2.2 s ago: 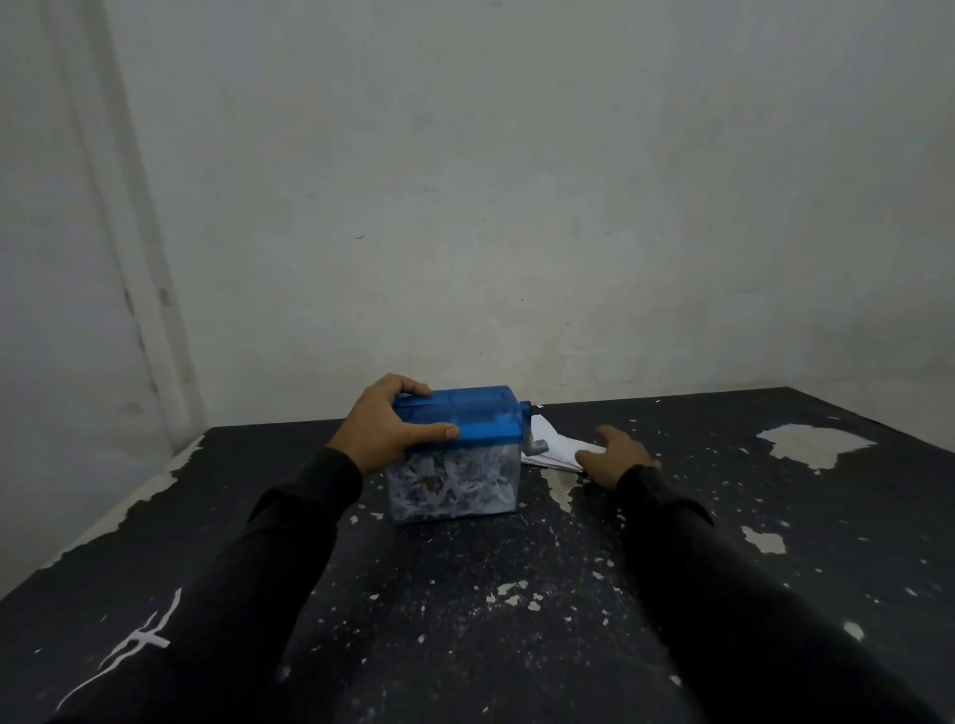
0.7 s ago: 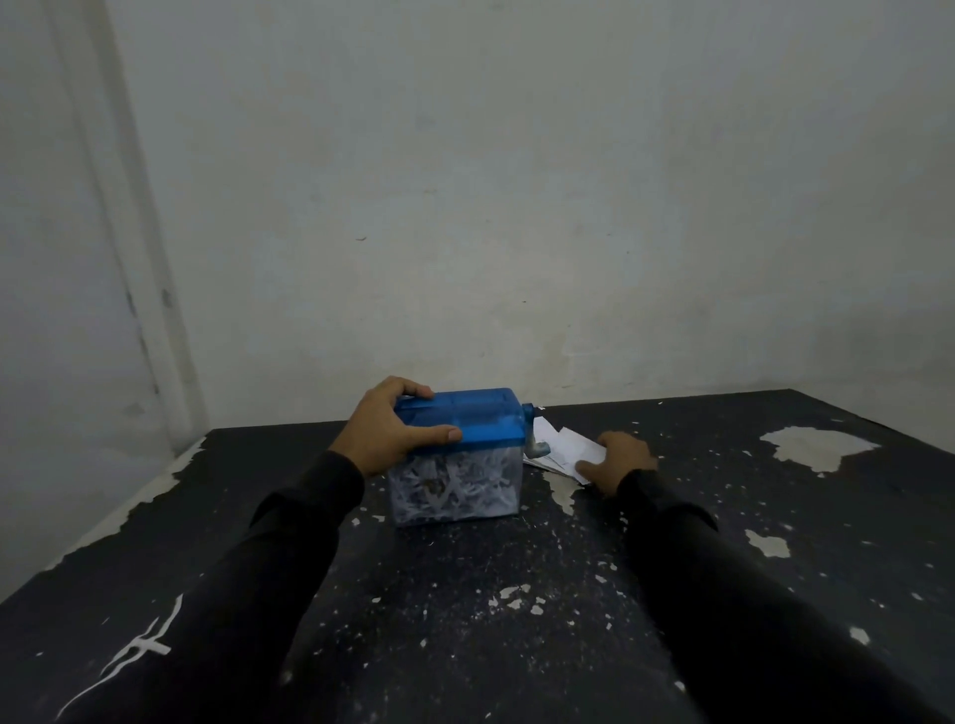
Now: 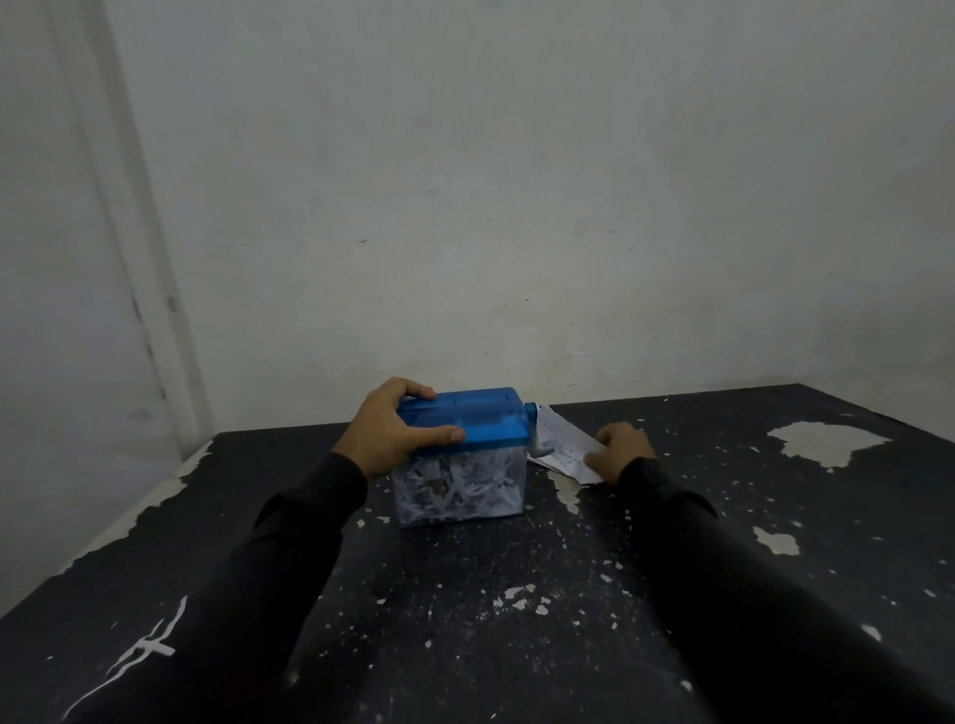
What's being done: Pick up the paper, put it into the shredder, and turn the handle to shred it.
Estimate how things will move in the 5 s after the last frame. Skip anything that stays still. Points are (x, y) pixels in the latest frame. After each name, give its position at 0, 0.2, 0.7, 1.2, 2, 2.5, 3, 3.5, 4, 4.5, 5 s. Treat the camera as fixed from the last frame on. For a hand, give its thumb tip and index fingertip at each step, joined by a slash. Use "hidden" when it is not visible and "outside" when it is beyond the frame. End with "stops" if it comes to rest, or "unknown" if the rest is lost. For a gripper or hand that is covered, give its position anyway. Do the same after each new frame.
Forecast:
paper slip with writing and cartoon print: hidden hidden (589, 454) (587, 460) (571, 404) (461, 363) (415, 336) (410, 340) (401, 340) (413, 346) (414, 372)
left hand: (459, 433)/(433, 400) (459, 433)/(432, 401) (459, 432)/(434, 400) (458, 431)/(433, 399) (458, 431)/(434, 400) (457, 366)/(441, 328) (421, 375)/(412, 373) (421, 381)/(423, 379) (419, 382)/(418, 395) (421, 388)/(425, 389) (466, 421)/(444, 383)
right hand: (588, 460)/(590, 453) (595, 450)/(595, 439) (597, 469)/(604, 445) (581, 451)/(619, 443) (585, 432)/(603, 441) (509, 380)/(510, 363) (445, 362)/(450, 356) (440, 376)/(445, 360) (454, 387)/(475, 373) (487, 408)/(505, 388) (490, 416)/(513, 387)

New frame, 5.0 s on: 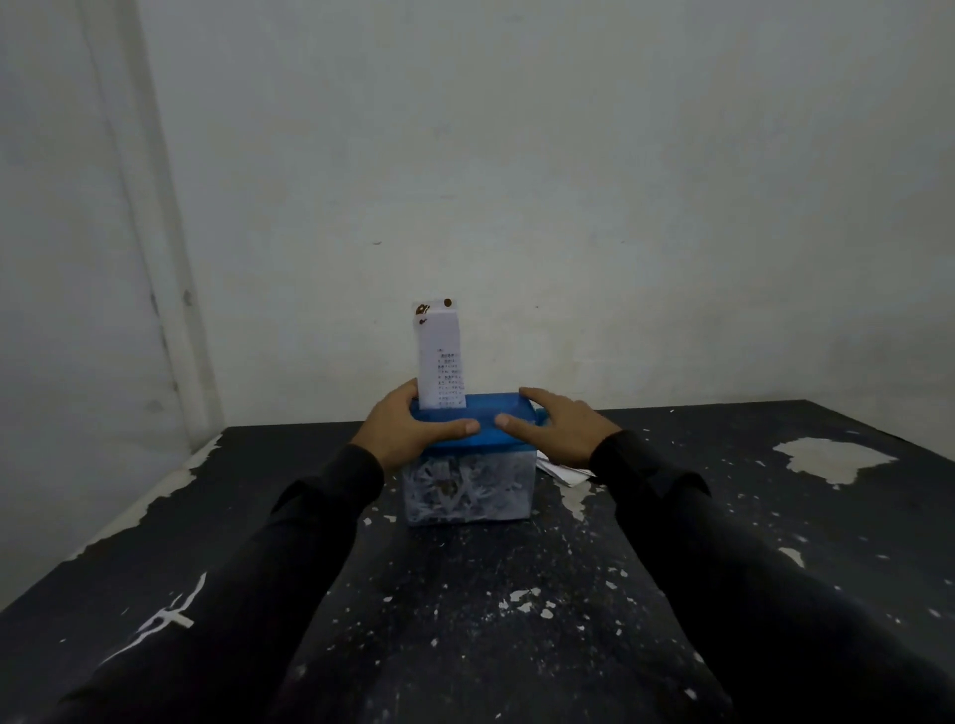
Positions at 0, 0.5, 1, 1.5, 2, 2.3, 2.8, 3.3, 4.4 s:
grey shredder crank handle: hidden (551, 411) (542, 387) (548, 439) (558, 421) (545, 385) (554, 445) (549, 384) (556, 397)
left hand: (477, 424)/(455, 386) (476, 428)/(447, 395) (469, 411)/(443, 393) (471, 414)/(444, 397) (475, 417)/(447, 394) (475, 418)/(446, 397) (474, 420)/(437, 412) (477, 421)/(443, 410) (477, 426)/(462, 396)
right hand: (500, 420)/(523, 392) (550, 385)/(543, 410) (536, 349)/(537, 385) (553, 442)/(555, 464) (568, 418)/(571, 440) (545, 352)/(552, 368) (565, 431)/(568, 475) (556, 347)/(552, 386) (566, 363)/(553, 399)

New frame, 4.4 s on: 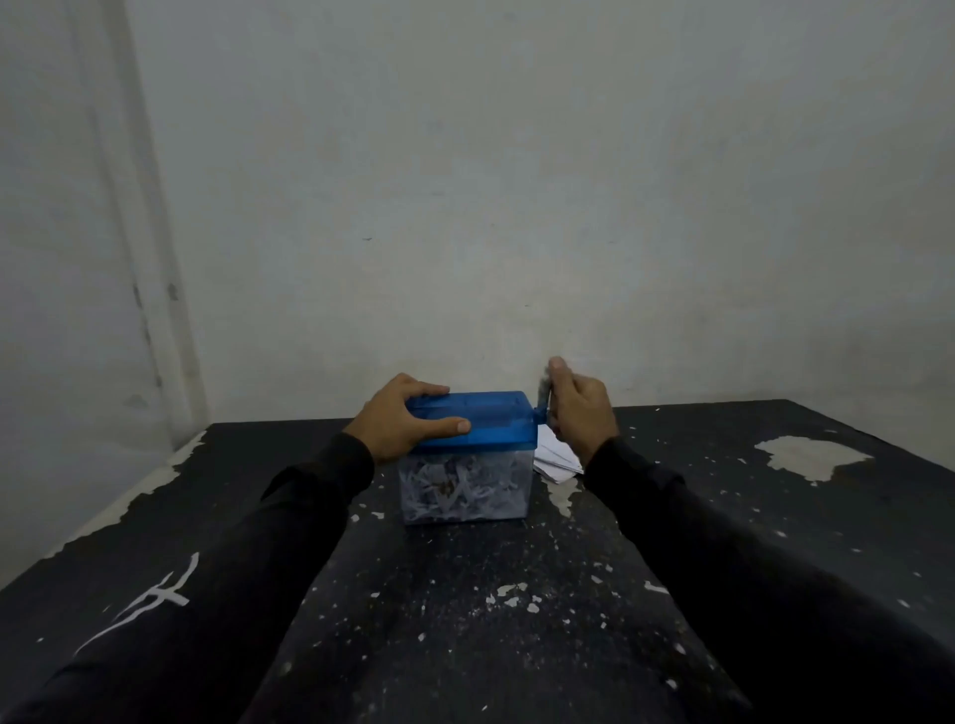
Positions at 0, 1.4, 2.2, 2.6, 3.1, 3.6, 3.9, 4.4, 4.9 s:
grey shredder crank handle: (545, 393) (547, 451) (547, 451) (547, 451) (547, 451) (547, 451) (547, 451) (547, 451) (548, 431)
white paper slip with small picture: hidden (580, 454) (580, 454) (565, 378) (445, 335) (441, 336) (444, 342) (431, 342) (439, 345)
left hand: (466, 421)/(452, 392) (466, 419)/(451, 389) (462, 418)/(448, 389) (463, 415)/(442, 369) (448, 339)/(447, 344) (441, 327)/(444, 349) (444, 366)/(443, 371) (434, 379)/(429, 396) (435, 384)/(433, 401)
right hand: (555, 359)/(542, 395) (594, 448)/(603, 460) (596, 461)/(599, 461) (566, 396)/(582, 379) (459, 347)/(464, 343) (451, 364)/(464, 372) (445, 376)/(463, 381) (479, 384)/(499, 380) (499, 402)/(510, 384)

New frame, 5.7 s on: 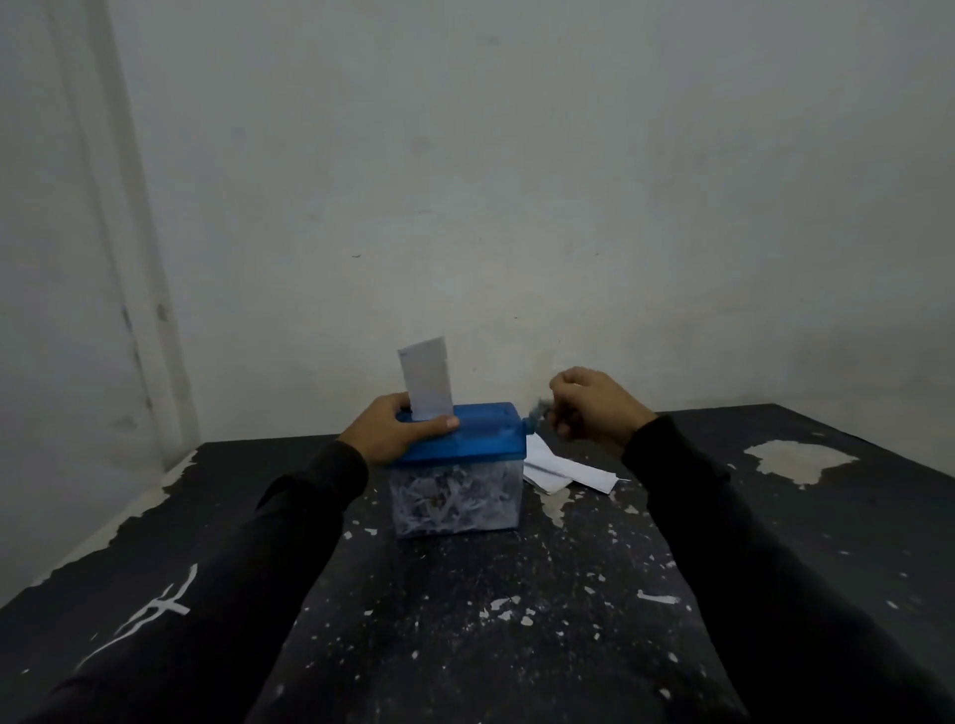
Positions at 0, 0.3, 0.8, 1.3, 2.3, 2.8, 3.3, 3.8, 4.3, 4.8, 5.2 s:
blue-lidded paper shredder: (457, 469) (458, 468) (458, 468) (459, 468) (459, 468) (457, 466) (432, 466) stops
grey shredder crank handle: (540, 412) (529, 405) (540, 443) (525, 408) (525, 405) (540, 448) (521, 431) (521, 431) (521, 431) (521, 431) hidden
white paper slip with written edge: (575, 472) (575, 472) (575, 472) (575, 472) (575, 472) (575, 472) (575, 472) (579, 461) (551, 388) (426, 329) (421, 346)
left hand: (455, 418)/(441, 407) (455, 425)/(447, 410) (459, 436)/(448, 420) (456, 440)/(448, 423) (458, 434)/(445, 401) (458, 434)/(443, 406) (429, 435)/(420, 407) (432, 439)/(420, 407) (432, 405)/(420, 393) (428, 373)/(434, 384) (412, 373)/(417, 389)
right hand: (553, 396)/(555, 398) (531, 383)/(534, 389) (553, 435)/(557, 466) (520, 376)/(531, 394) (526, 368)/(530, 390) (542, 433)/(553, 477) (573, 474)/(587, 466) (569, 484)/(593, 470) (559, 405)/(567, 400) (436, 350)/(447, 355) (431, 370)/(440, 380)

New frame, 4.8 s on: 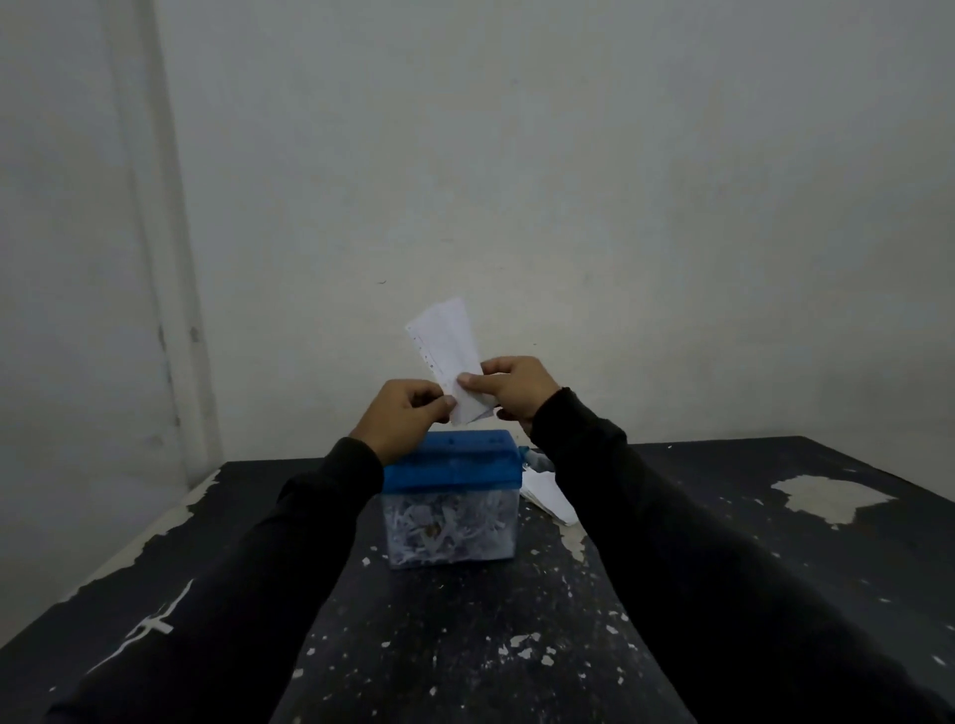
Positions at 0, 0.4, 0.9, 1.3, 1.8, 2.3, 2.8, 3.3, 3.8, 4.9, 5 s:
grey shredder crank handle: (537, 460) hidden hidden hidden hidden hidden (531, 441) (524, 433) (532, 472) (526, 441) (529, 475)
white paper slip with written edge: (451, 360) (445, 376) (437, 389) (433, 390) (436, 395) (425, 396) (424, 396) (427, 405) (430, 432) stops
left hand: (450, 400)/(455, 412) (433, 400)/(438, 416) (416, 379)/(426, 380) (414, 385)/(428, 374) (425, 414)/(425, 413) (424, 425)/(430, 419) (423, 432)/(422, 421) (427, 436)/(425, 424) (465, 453)/(443, 431) (462, 463)/(449, 445) (463, 462)/(448, 450)
right hand: (458, 378)/(469, 383) (452, 397)/(460, 407) (448, 385)/(449, 380) (457, 389)/(452, 387) (448, 415)/(454, 406) (452, 422)/(471, 418) (524, 429)/(524, 421) (508, 406)/(517, 414) (531, 453)/(529, 481) (521, 431)/(532, 455) (530, 470)/(536, 491)

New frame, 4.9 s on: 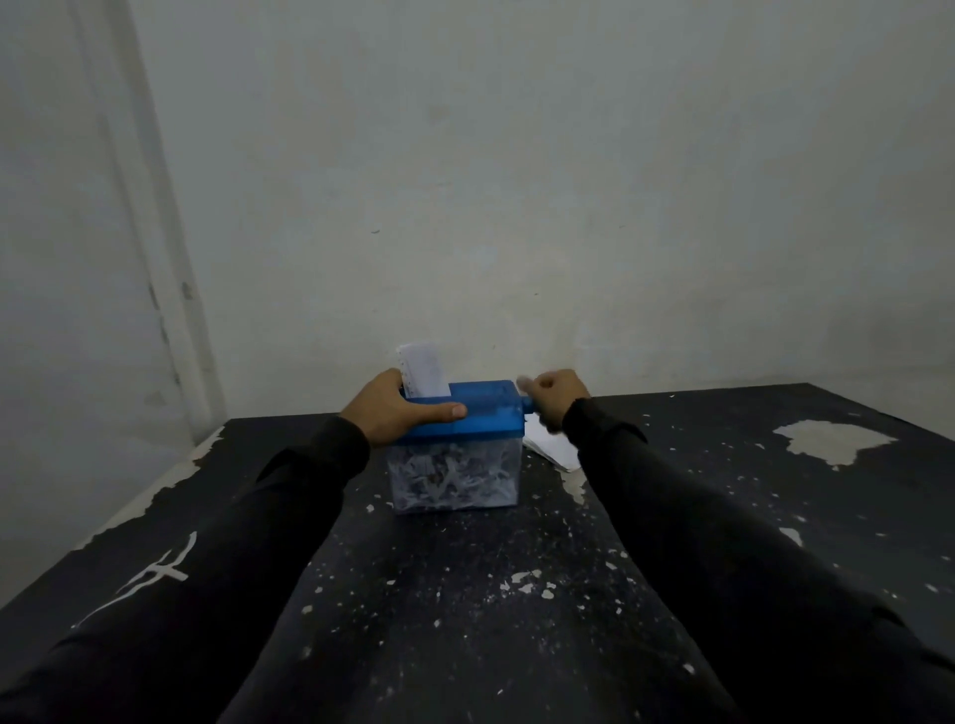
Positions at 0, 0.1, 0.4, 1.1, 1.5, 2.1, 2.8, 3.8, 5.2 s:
grey shredder crank handle: (527, 388) (531, 421) (540, 402) (533, 432) (533, 380) (532, 426) stops
plain white paper slip: (549, 443) (549, 443) (549, 443) (549, 443) (549, 443) (549, 443) (566, 439) (593, 446) (435, 338)
left hand: (462, 409)/(449, 393) (463, 407)/(449, 398) (463, 407)/(451, 391) (467, 406)/(444, 393) (460, 406)/(442, 389) (462, 399)/(435, 382) (460, 401)/(430, 383) (466, 406)/(442, 386) (407, 355)/(410, 358)
right hand: (523, 379)/(533, 402) (532, 417)/(537, 437) (545, 395)/(549, 422) (542, 421)/(550, 458) (540, 341)/(534, 383) (550, 452)/(577, 444) (583, 470)/(607, 456) (624, 459)/(628, 456) (488, 389)/(511, 382)

